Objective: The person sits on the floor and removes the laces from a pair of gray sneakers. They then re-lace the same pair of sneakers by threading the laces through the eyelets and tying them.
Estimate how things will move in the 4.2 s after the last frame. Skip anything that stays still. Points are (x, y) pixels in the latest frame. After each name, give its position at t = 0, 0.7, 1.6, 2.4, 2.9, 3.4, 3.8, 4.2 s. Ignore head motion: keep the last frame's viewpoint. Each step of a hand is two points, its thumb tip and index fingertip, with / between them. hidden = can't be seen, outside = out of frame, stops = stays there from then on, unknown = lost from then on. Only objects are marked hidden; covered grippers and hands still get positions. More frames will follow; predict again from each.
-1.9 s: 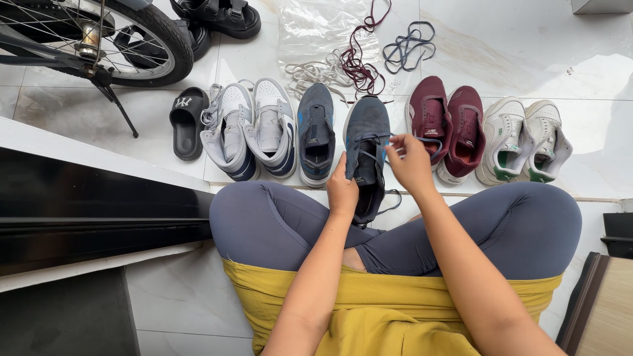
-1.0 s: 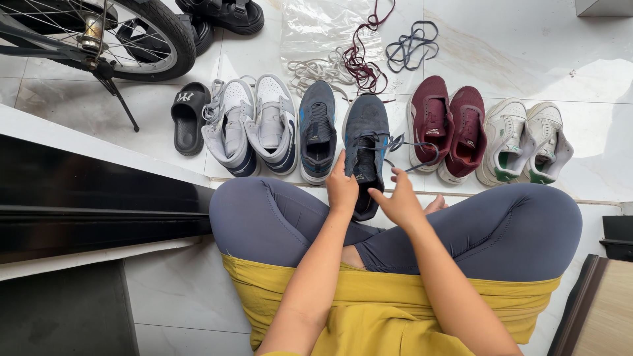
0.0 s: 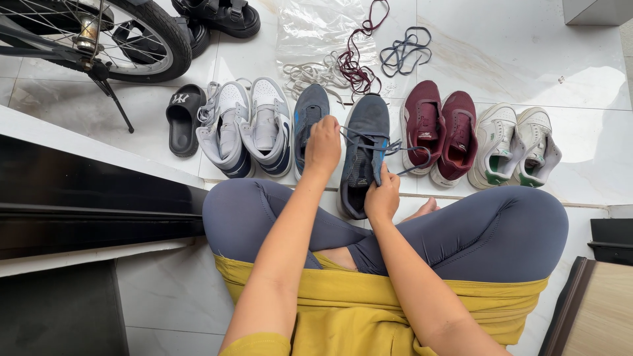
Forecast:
dark gray shoelace: (382, 147) (383, 151) (379, 153) (350, 142) (346, 139) (348, 130) (370, 140) (387, 149)
left hand: (338, 125)/(335, 125) (346, 147)/(345, 144) (346, 149)/(350, 139) (293, 118)/(300, 99) (278, 82)/(275, 77) (315, 126)/(295, 107) (346, 172)/(335, 153) (350, 178)/(342, 154)
right hand: (374, 182)/(383, 161) (374, 182)/(380, 162) (371, 182)/(376, 162) (373, 183)/(378, 163) (378, 184)/(384, 164) (375, 182)/(380, 164) (364, 177)/(379, 165) (380, 149)/(384, 136)

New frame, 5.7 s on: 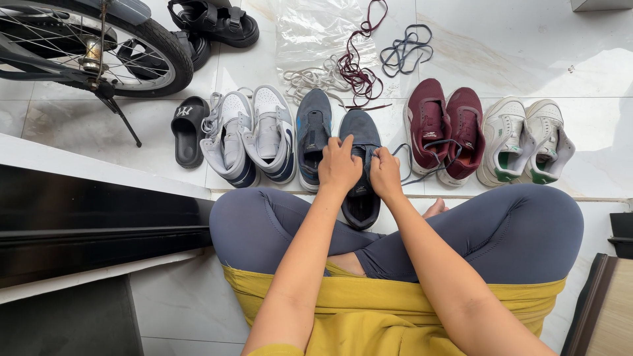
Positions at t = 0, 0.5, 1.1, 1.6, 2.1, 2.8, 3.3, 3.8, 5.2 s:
dark gray shoelace: (394, 154) (385, 150) (331, 141) (338, 144) (352, 150) stops
left hand: (353, 157)/(349, 136) (354, 122)/(353, 115) (265, 104)/(238, 129) (360, 149)/(338, 139) (358, 156)/(345, 152) (351, 152)/(347, 154) (354, 157)/(348, 155) stops
right hand: (375, 159)/(374, 154) (378, 162)/(379, 161) (379, 163)/(379, 162) (385, 153)/(389, 168) (362, 155)/(363, 147) (362, 156)/(359, 150) (362, 155)/(363, 151) (368, 165)/(371, 159) (362, 161)/(364, 162)

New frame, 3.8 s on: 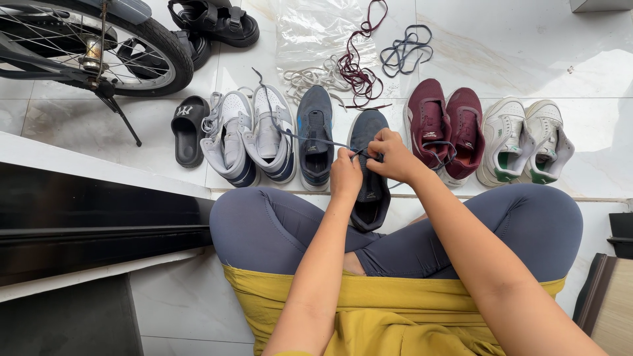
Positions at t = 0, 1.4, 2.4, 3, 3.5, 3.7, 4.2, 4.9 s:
dark gray shoelace: (358, 152) (356, 151) (359, 152) (366, 156) (359, 153) (361, 154) (368, 173) (357, 157)
right hand: (369, 165)/(372, 159) (363, 161)/(365, 161) (366, 156)/(372, 154) (378, 192)/(381, 188) (362, 160)/(368, 162) (362, 167)/(369, 173) (374, 194)/(374, 190) (357, 159)/(362, 158)

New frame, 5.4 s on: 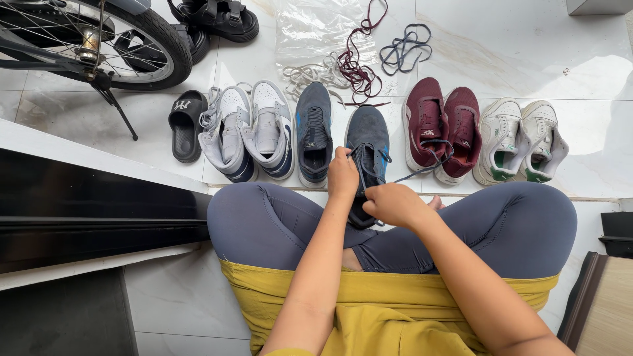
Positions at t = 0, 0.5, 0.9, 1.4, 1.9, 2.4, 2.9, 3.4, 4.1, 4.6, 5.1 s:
dark gray shoelace: (366, 173) (389, 163) (377, 163) (375, 175) (378, 176) (382, 177) (379, 173) (377, 172) (372, 158) (381, 163) (397, 154)
right hand: (372, 203)/(381, 207) (401, 161)/(404, 148) (364, 154)/(372, 152) (366, 213)/(366, 211) (377, 151)/(382, 152) (384, 148)/(389, 144) (381, 147)/(385, 147) (378, 145)/(381, 144) (366, 149)/(371, 144) (389, 138)/(395, 132) (430, 141)/(429, 142)

